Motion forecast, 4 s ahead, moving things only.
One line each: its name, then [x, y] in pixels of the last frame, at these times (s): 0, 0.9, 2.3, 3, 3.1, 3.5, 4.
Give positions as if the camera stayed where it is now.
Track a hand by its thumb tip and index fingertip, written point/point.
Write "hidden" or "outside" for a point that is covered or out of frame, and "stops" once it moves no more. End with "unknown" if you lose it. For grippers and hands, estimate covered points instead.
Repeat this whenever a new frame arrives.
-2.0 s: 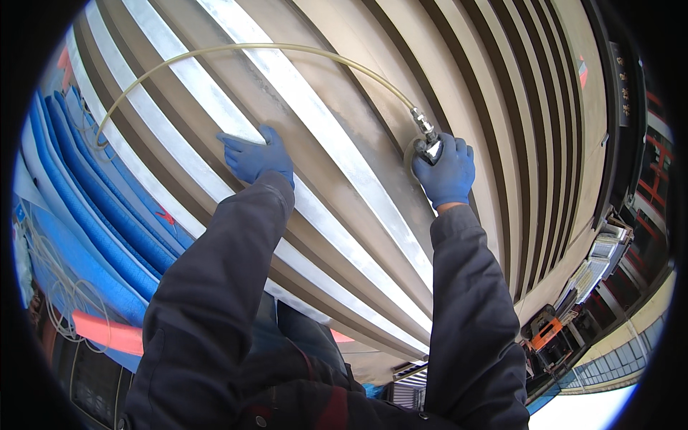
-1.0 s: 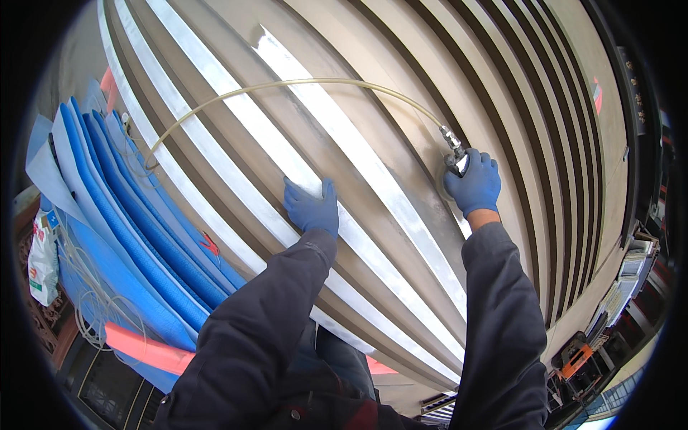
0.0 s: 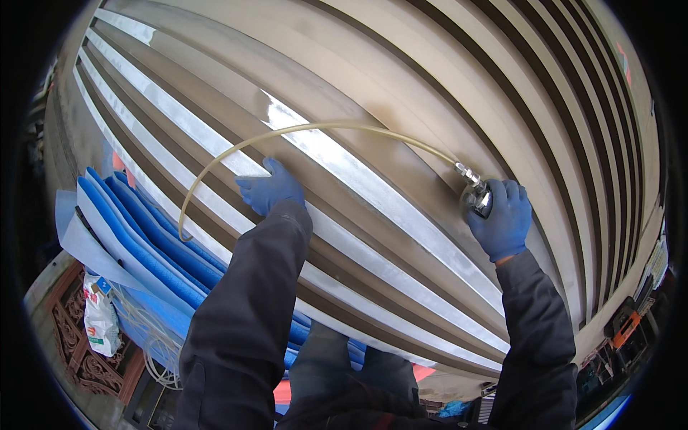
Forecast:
pneumatic disc sander with air hose: [479, 200] [492, 200] [468, 177] [393, 87] [406, 86] [433, 121] [413, 123]
left hand: [266, 159]/[241, 183] [278, 167]/[242, 186] [282, 163]/[247, 181] [284, 161]/[245, 180] [287, 162]/[247, 181] [265, 151]/[227, 166] [231, 138]/[205, 160]
right hand: [474, 202]/[488, 187] [486, 207]/[498, 185] [461, 183]/[475, 164] [382, 90]/[401, 68] [395, 94]/[411, 68] [427, 132]/[436, 103] [408, 127]/[421, 100]

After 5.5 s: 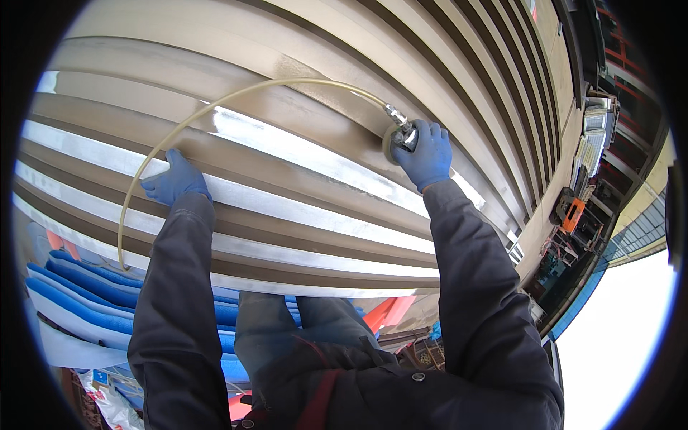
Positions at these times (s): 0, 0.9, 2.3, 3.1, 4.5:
pneumatic disc sander with air hose: [404, 138] [401, 124] [416, 138] [417, 138] [438, 145]
right hand: [394, 139]/[410, 125] [395, 131]/[410, 114] [409, 150]/[422, 128] [412, 149]/[426, 130] [426, 150]/[441, 132]

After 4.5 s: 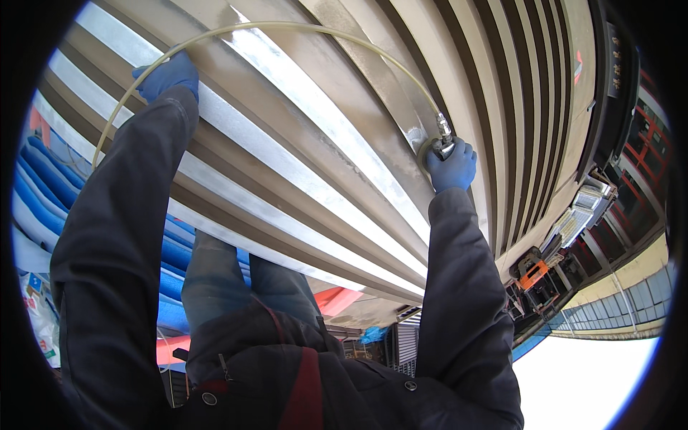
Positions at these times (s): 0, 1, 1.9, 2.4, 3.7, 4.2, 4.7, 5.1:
pneumatic disc sander with air hose: [442, 148] [433, 148] [436, 150] [430, 144] [450, 190] [419, 133] [434, 170] [433, 174]
left hand: [179, 43]/[147, 77] [178, 45]/[149, 76] [178, 45]/[150, 76] [168, 49]/[141, 79] [165, 46]/[137, 79] [165, 46]/[135, 80] [168, 46]/[142, 79] [175, 46]/[146, 76]
right hand: [428, 149]/[449, 138] [424, 154]/[445, 142] [425, 158]/[446, 148] [420, 147]/[441, 139] [443, 187]/[458, 182] [412, 143]/[435, 133] [427, 170]/[444, 165] [424, 173]/[441, 163]

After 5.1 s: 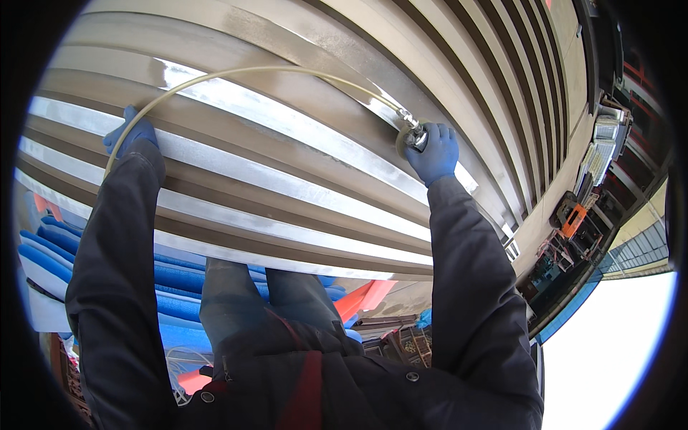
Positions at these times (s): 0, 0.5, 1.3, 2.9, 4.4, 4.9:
pneumatic disc sander with air hose: [416, 139] [411, 133] [432, 141] [443, 144] [409, 125] [393, 117]
left hand: [135, 105]/[121, 138] [136, 104]/[125, 135] [133, 104]/[120, 137] [128, 103]/[115, 133] [185, 131]/[151, 165] [175, 128]/[144, 164]
right hand: [407, 140]/[421, 125] [405, 140]/[417, 123] [423, 147]/[437, 131] [435, 146]/[450, 138] [405, 133]/[422, 119] [394, 131]/[408, 116]

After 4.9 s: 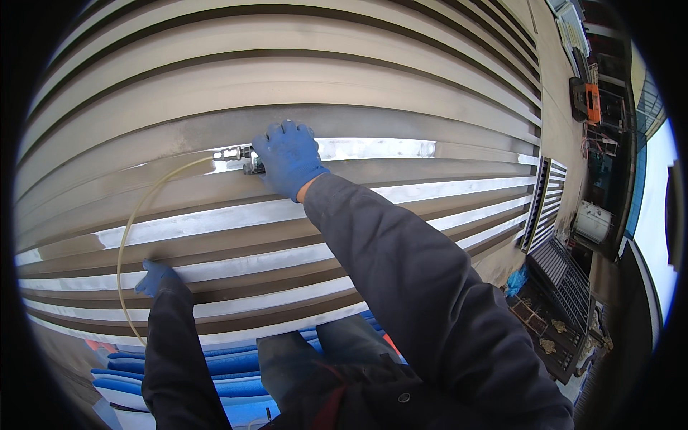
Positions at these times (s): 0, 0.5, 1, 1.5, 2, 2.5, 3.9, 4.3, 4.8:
pneumatic disc sander with air hose: [254, 159] [347, 134] [324, 137] [325, 148] [319, 149] [311, 149] [277, 145] [219, 153] [223, 158]
left hand: [143, 261]/[140, 293] [145, 259]/[141, 291] [147, 255]/[143, 288] [149, 253]/[142, 286] [150, 250]/[144, 286] [151, 250]/[145, 285] [151, 250]/[144, 283] [163, 253]/[154, 284] [167, 253]/[157, 282]
right hand: [267, 168]/[267, 145] [336, 142]/[345, 125] [314, 146]/[317, 125] [319, 156]/[318, 133] [316, 159]/[313, 136] [307, 158]/[303, 136] [277, 156]/[269, 134] [217, 161]/[216, 141] [219, 168]/[222, 144]

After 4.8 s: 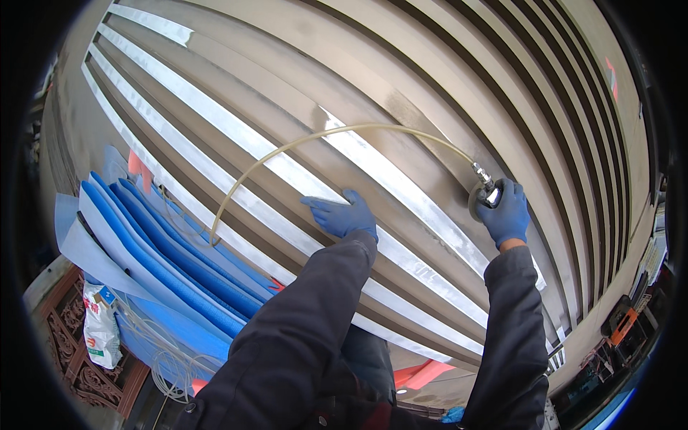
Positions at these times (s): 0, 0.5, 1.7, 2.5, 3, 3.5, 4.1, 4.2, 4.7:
pneumatic disc sander with air hose: [489, 195] [454, 245] [351, 282] [346, 251] [350, 251] [352, 265] [446, 211] [447, 186] [448, 165]
left hand: [342, 189]/[301, 199] [340, 193]/[300, 202] [305, 56]/[298, 23] [285, 55]/[294, 24] [237, 26]/[229, 3] [336, 101]/[350, 68] [226, 48]/[199, 47] [220, 48]/[194, 63] [227, 47]/[194, 70]
right hand: [481, 196]/[497, 186] [449, 249]/[466, 236] [342, 289]/[363, 272] [337, 259]/[355, 237] [341, 262]/[359, 237] [346, 272]/[364, 252] [442, 222]/[458, 200] [446, 197]/[460, 172] [445, 180]/[456, 148]

